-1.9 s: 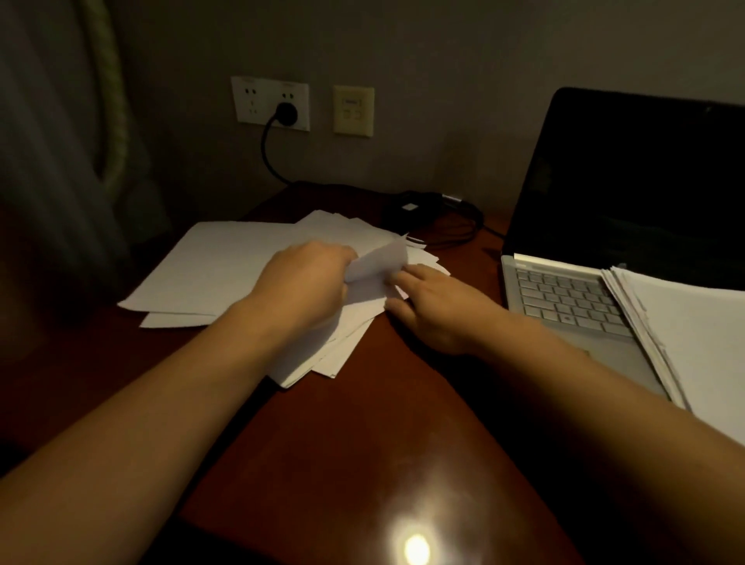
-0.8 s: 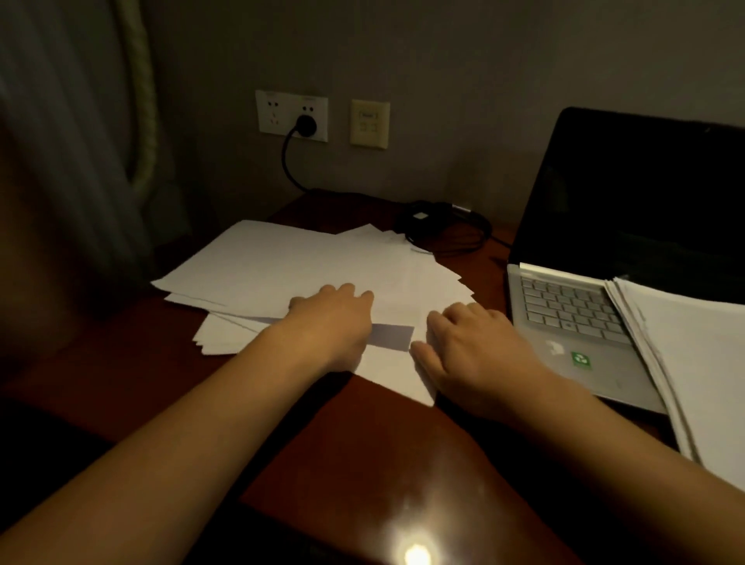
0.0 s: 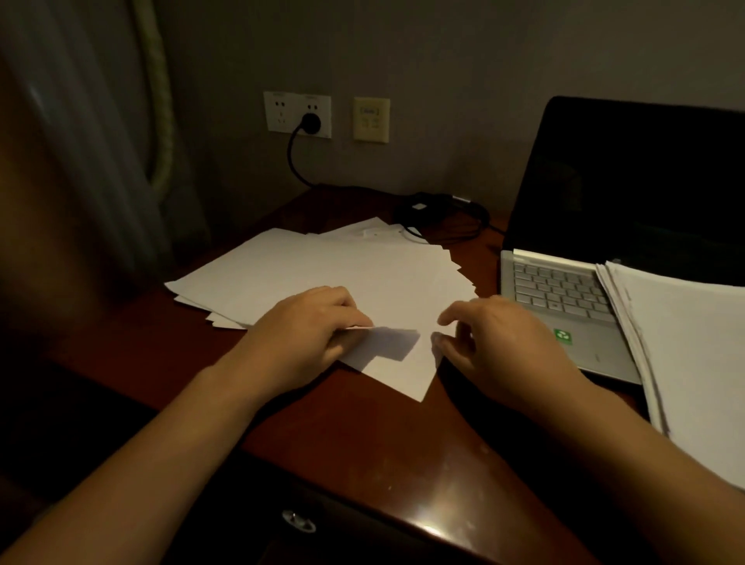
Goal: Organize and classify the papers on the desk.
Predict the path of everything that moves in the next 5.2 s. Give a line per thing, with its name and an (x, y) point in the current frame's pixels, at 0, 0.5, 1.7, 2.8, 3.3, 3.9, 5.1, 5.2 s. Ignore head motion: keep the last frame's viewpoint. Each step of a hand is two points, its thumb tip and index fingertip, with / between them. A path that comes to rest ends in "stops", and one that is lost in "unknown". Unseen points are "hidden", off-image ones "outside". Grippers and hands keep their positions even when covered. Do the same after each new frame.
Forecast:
bunch of white paper sheets: (297, 270) (297, 271) (311, 265) (314, 266) (446, 274) (467, 273) (522, 198) (522, 202)
left hand: (357, 334)/(377, 317) (375, 327)/(429, 278) (391, 322)/(417, 299) (402, 315)/(402, 316) (477, 243)/(476, 193) (396, 233)/(403, 244) (419, 203)/(426, 181) (417, 213)/(429, 197)
right hand: (430, 329)/(432, 314) (444, 345)/(426, 355) (459, 328)/(450, 330) (443, 332)/(425, 305) (424, 305)/(450, 248) (553, 233)/(558, 219) (586, 204)/(617, 165) (581, 213)/(605, 176)

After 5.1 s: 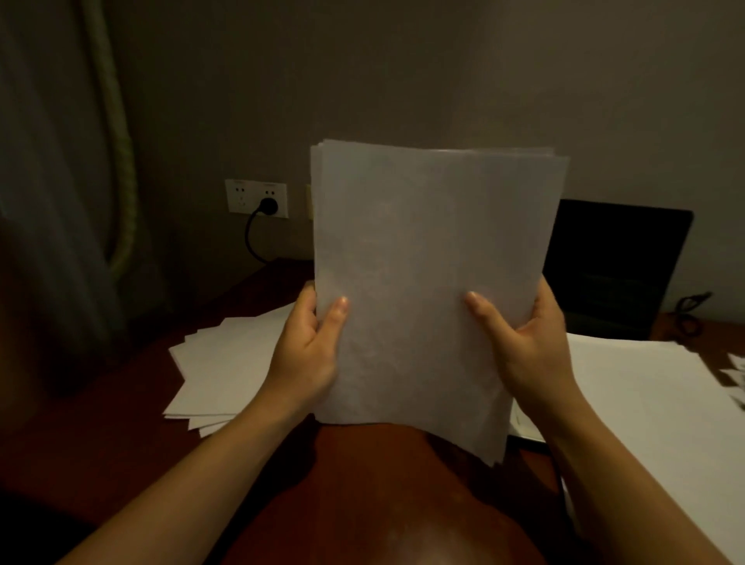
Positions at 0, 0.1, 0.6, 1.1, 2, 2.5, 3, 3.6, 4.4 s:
bunch of white paper sheets: (421, 291) (424, 293) (534, 407) (675, 449) (641, 456) hidden hidden hidden hidden
bunch of white hole-punched sheets: (233, 367) (233, 367) (233, 367) (233, 367) (233, 367) (283, 376) (225, 332) (236, 332) (243, 334)
left hand: (342, 295)/(347, 276) (343, 303)/(353, 288) (443, 353)/(451, 390) (582, 391)/(559, 421) (407, 364)/(388, 331) (336, 404)/(343, 355) (318, 359)/(314, 326) (339, 379)/(361, 359) (335, 388)/(342, 382)
right hand: (472, 295)/(496, 260) (472, 300)/(491, 268) (590, 354)/(592, 333) (723, 404)/(737, 365) (562, 380)/(575, 341) (371, 378)/(372, 357) (354, 362)/(357, 344) (382, 366)/(372, 345) (390, 378)/(371, 378)

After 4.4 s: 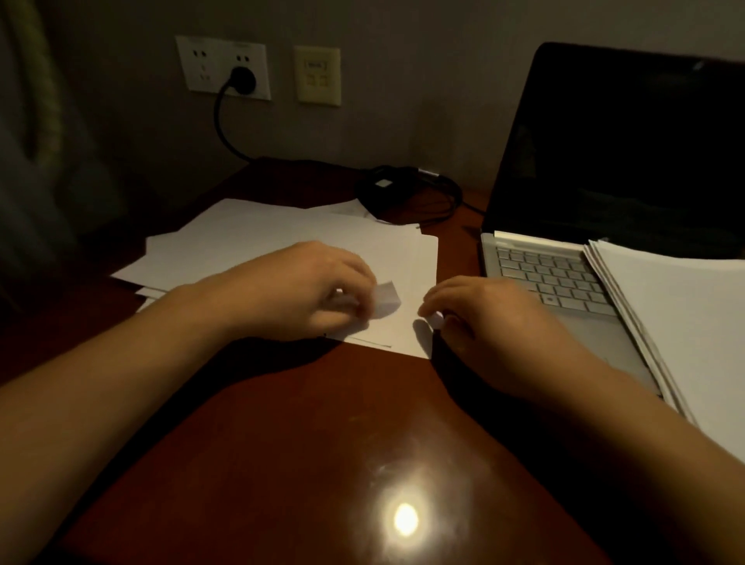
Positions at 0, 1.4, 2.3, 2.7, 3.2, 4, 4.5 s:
bunch of white hole-punched sheets: (274, 245) (265, 242) (267, 244) (267, 246) (357, 184) (339, 245) (415, 297)
left hand: (366, 324)/(373, 317) (354, 309)/(367, 302) (359, 307)/(365, 286) (360, 297)/(374, 291) (330, 164)/(358, 183) (289, 85)/(323, 115) (358, 234)/(367, 239)
right hand: (441, 312)/(412, 311) (428, 323)/(395, 320) (424, 322)/(420, 318) (427, 311)/(423, 288) (450, 262)/(470, 217) (453, 244)/(444, 216) (510, 240)/(500, 235)

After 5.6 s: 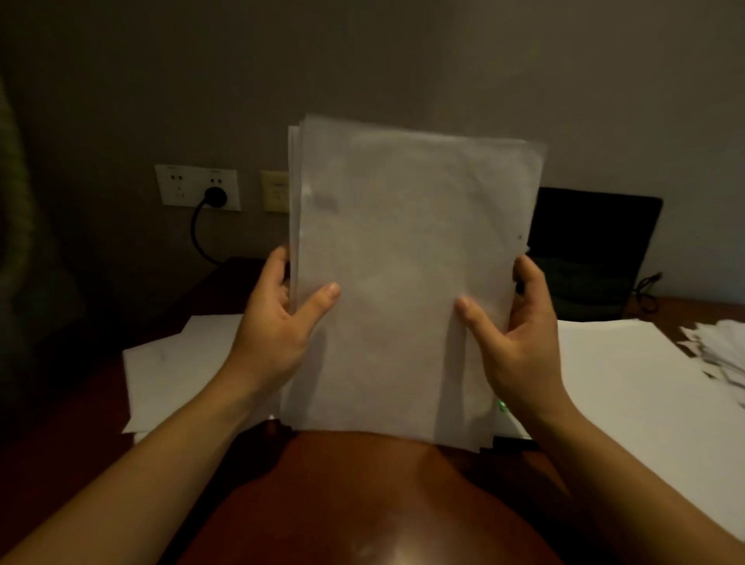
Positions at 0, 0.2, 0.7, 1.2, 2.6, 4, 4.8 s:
bunch of white hole-punched sheets: (402, 285) (405, 281) (433, 321) (657, 409) (670, 433) hidden hidden
bunch of white paper sheets: (186, 367) (186, 367) (186, 367) (186, 367) (186, 367) (237, 357) (275, 359)
left hand: (336, 284)/(318, 240) (340, 289)/(325, 244) (358, 298)/(357, 270) (529, 348)/(525, 363) (446, 353)/(420, 375) (330, 366)/(369, 302) (350, 411)/(370, 374)
right hand: (461, 300)/(502, 248) (464, 297)/(508, 246) (487, 300)/(503, 252) (692, 354)/(682, 322) (540, 390)/(526, 363) (376, 382)/(364, 380) (396, 411)/(372, 379)

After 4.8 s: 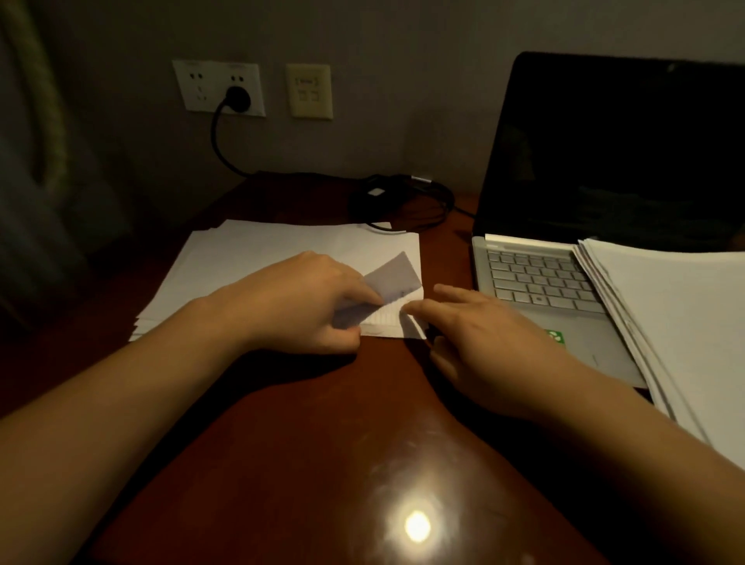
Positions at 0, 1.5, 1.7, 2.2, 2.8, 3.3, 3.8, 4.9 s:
bunch of white paper sheets: (279, 262) (278, 267) (279, 260) (276, 256) (277, 254) (267, 266) (366, 309) (446, 183)
left hand: (370, 330)/(396, 294) (346, 268)/(381, 212) (364, 320)/(380, 291) (351, 261)/(347, 277) (360, 306)/(384, 292) (372, 287)/(375, 281) (391, 279)/(412, 207) (351, 200)/(338, 144)
right hand: (422, 334)/(396, 298) (422, 323)/(421, 311) (419, 328)/(416, 311) (430, 316)/(426, 305) (422, 316)/(420, 309) (423, 286)/(420, 307) (452, 286)/(455, 267) (523, 214)/(555, 178)

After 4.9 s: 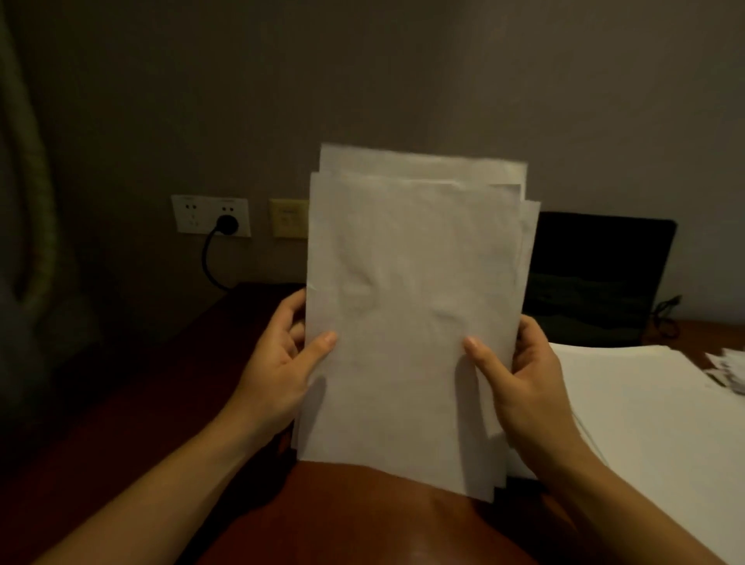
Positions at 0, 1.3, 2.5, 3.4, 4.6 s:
bunch of white paper sheets: (407, 326) (660, 431) hidden hidden hidden
thick stack of white paper: (652, 431) (652, 431) (722, 494) (443, 344) (341, 265)
left hand: (332, 331)/(321, 286) (582, 363)/(570, 397) (654, 451)/(631, 441) (369, 323)/(375, 317) (261, 294)/(265, 265)
right hand: (469, 341)/(488, 314) (739, 381)/outside outside (502, 317)/(498, 309) (400, 269)/(404, 250)

